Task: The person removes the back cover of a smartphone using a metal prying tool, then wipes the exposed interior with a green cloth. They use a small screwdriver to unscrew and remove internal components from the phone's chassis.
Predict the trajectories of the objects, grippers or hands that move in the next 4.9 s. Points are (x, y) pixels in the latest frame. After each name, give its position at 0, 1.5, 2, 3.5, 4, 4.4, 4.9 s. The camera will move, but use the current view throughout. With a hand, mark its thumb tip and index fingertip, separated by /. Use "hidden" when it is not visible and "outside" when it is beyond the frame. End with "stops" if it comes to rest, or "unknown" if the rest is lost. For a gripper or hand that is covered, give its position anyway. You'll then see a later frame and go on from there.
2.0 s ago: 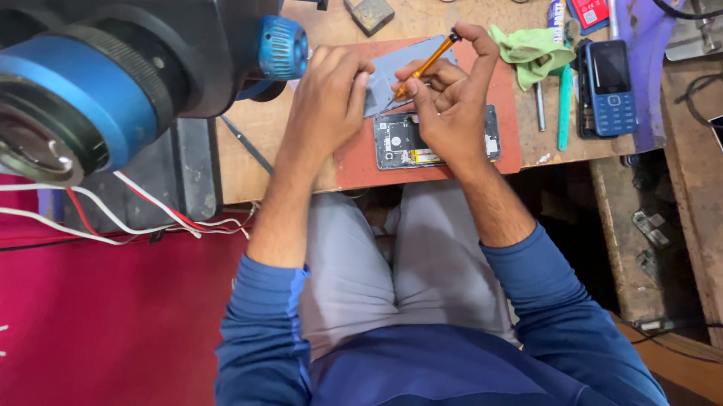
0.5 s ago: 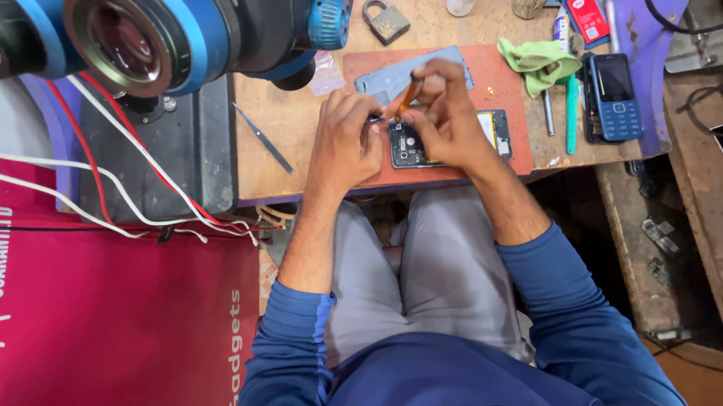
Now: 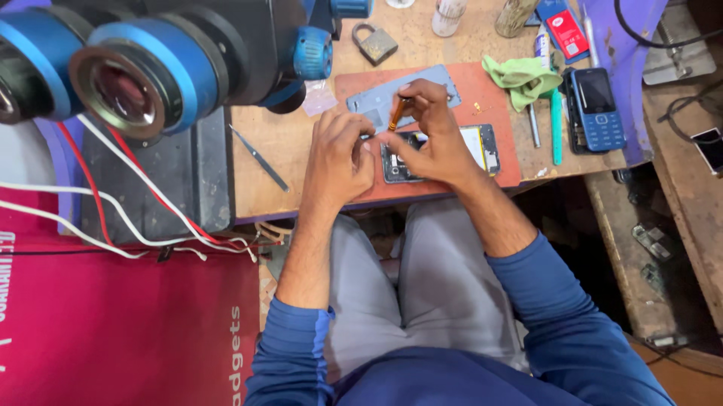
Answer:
orange precision screwdriver: (396, 113) (419, 94) (429, 93) (408, 108) (392, 129) (380, 143) (386, 136)
left hand: (362, 148)/(369, 131) (381, 144)/(380, 142) (376, 146)/(370, 140) (359, 138)/(364, 119) (380, 180)/(363, 129) (400, 189)/(357, 121) (397, 191)/(354, 121)
right hand: (385, 138)/(402, 93) (412, 109)/(445, 60) (421, 105)/(459, 61) (395, 132)/(421, 80) (389, 154)/(396, 108) (390, 158)/(378, 124) (384, 155)/(384, 114)

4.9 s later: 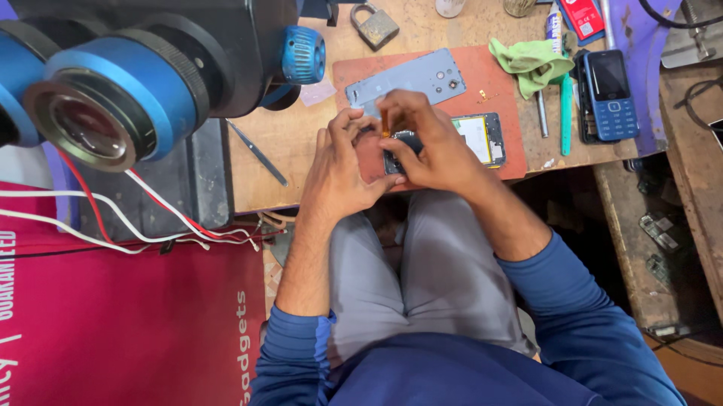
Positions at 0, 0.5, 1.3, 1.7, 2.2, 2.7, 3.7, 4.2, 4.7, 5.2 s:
orange precision screwdriver: (385, 123) (394, 118) (399, 123) (452, 89) (454, 90) (451, 92) (451, 91) (454, 95) (435, 100) (416, 129)
left hand: (398, 180)/(353, 108) (400, 180)/(356, 109) (400, 182)/(360, 117) (384, 155)/(380, 157) (382, 158)/(377, 156) (379, 160)/(372, 157) (379, 156)/(375, 153) (388, 119)/(380, 112) (380, 137)/(379, 109) (397, 189)/(381, 117)
right hand: (384, 143)/(382, 100) (385, 147)/(398, 102) (400, 141)/(409, 93) (439, 104)/(483, 53) (442, 105)/(488, 51) (441, 110)/(484, 57) (443, 108)/(484, 55) (444, 111)/(488, 57) (422, 122)/(461, 73) (407, 151)/(433, 104)

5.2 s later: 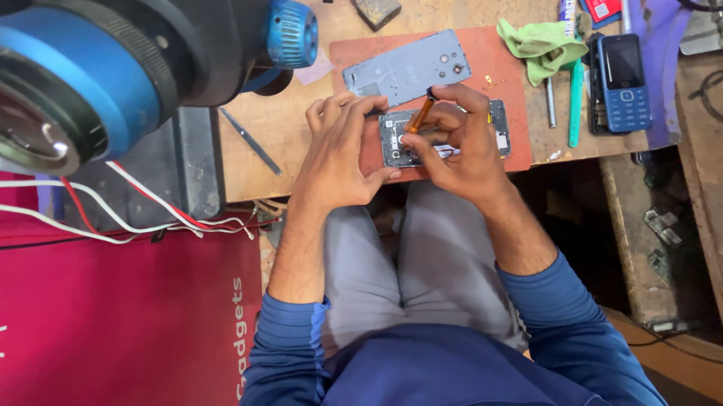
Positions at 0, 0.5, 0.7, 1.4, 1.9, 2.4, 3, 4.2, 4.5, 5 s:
orange precision screwdriver: (419, 117) (400, 133) (404, 135) (400, 136) (405, 134) (410, 119) (440, 45) (437, 59) (426, 71) (399, 105)
left hand: (397, 180)/(382, 103) (388, 176)/(377, 102) (390, 175)/(376, 101) (387, 173)/(373, 99) (390, 173)/(375, 102) (392, 175)/(374, 103) (393, 167)/(370, 104) (399, 166)/(371, 84) (404, 168)/(370, 83) (388, 169)/(370, 89)
right hand: (409, 140)/(439, 90) (397, 153)/(410, 116) (400, 146)/(408, 110) (403, 152)/(411, 114) (406, 147)/(415, 107) (405, 139)/(426, 91) (427, 60)/(442, 26) (419, 77)/(451, 30) (410, 90)/(460, 27) (399, 130)/(416, 73)

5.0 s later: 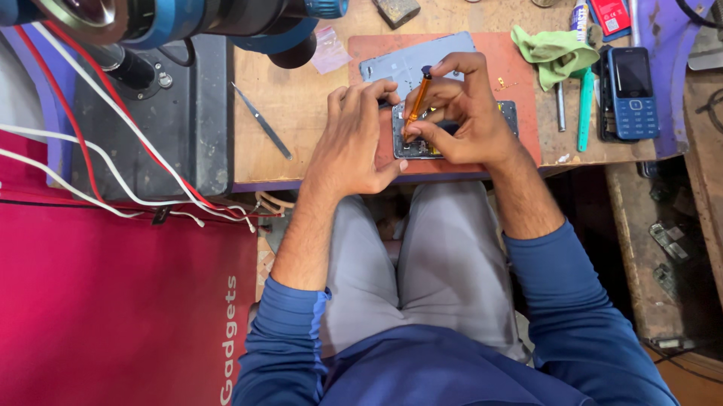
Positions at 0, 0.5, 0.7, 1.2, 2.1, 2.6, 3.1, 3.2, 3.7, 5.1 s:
orange precision screwdriver: (417, 104) (409, 109) (399, 144) (406, 132) (368, 171) (372, 178) (419, 122) (419, 122) (420, 124) (411, 137)
right hand: (415, 129)/(436, 73) (404, 136)/(420, 83) (405, 154)/(399, 121) (405, 144)/(405, 102) (398, 168)/(369, 137) (392, 176)/(381, 158) (412, 147)/(440, 94) (411, 148)/(441, 96) (412, 148)/(444, 101) (407, 157)/(426, 120)

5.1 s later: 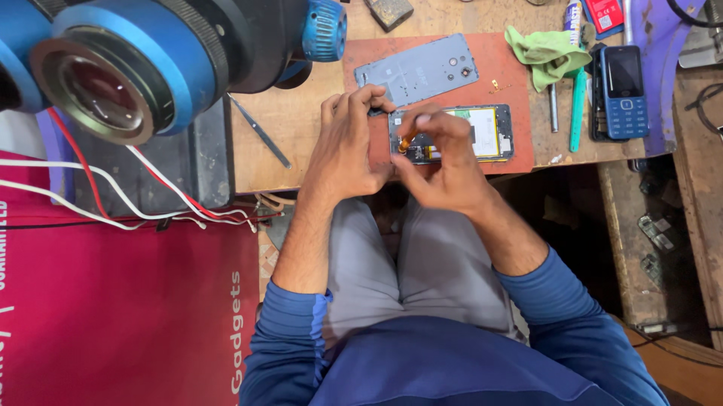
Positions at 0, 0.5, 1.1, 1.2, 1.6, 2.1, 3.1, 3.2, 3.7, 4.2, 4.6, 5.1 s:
orange precision screwdriver: (407, 139) (462, 103) (493, 93) (495, 92) (495, 94) (495, 94) (434, 124) (433, 124) (414, 145) (423, 130) (419, 137) (421, 128)
left hand: (393, 165)/(380, 88) (392, 159)/(387, 118) (390, 159)/(384, 156) (388, 158)/(381, 153) (389, 156)/(382, 148) (389, 141)/(383, 130) (401, 171)/(390, 99) (399, 170)/(388, 101) (396, 168)/(380, 101) stops
right hand: (403, 158)/(421, 123) (447, 118)/(495, 82) (476, 100)/(540, 65) (477, 101)/(539, 65) (476, 104)/(535, 69) (477, 105)/(533, 71) (426, 142)/(457, 100) (425, 142)/(455, 101) (415, 153)/(421, 127) (408, 153)/(433, 111) (419, 151)/(428, 117) (414, 149)/(432, 106)

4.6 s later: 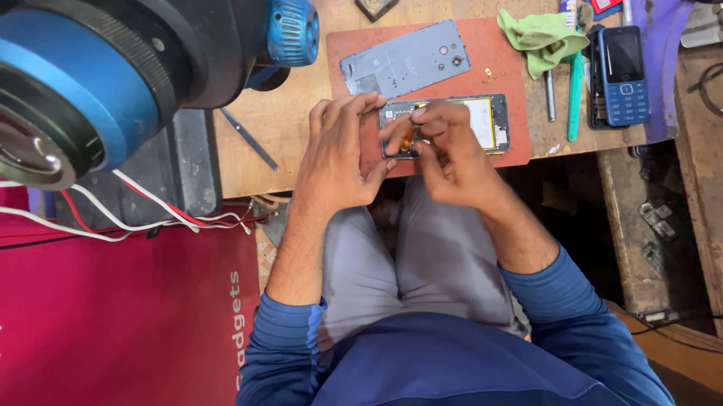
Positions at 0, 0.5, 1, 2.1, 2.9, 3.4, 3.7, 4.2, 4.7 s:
orange precision screwdriver: (409, 133) (411, 123) (418, 122) (446, 103) (537, 116) (522, 122) (513, 125) (511, 126) (519, 123)
opened smartphone with exposed battery: (444, 126) (443, 126) (444, 126) (445, 127) (433, 126) (436, 126) (435, 125) (433, 130) (431, 133)
right hand: (410, 147)/(418, 113) (404, 145)/(422, 101) (403, 144)/(429, 102) (435, 117)/(487, 66) (516, 128)/(582, 98) (497, 135)/(550, 103) (500, 135)/(541, 105) (501, 140)/(535, 103) (503, 141)/(538, 109)

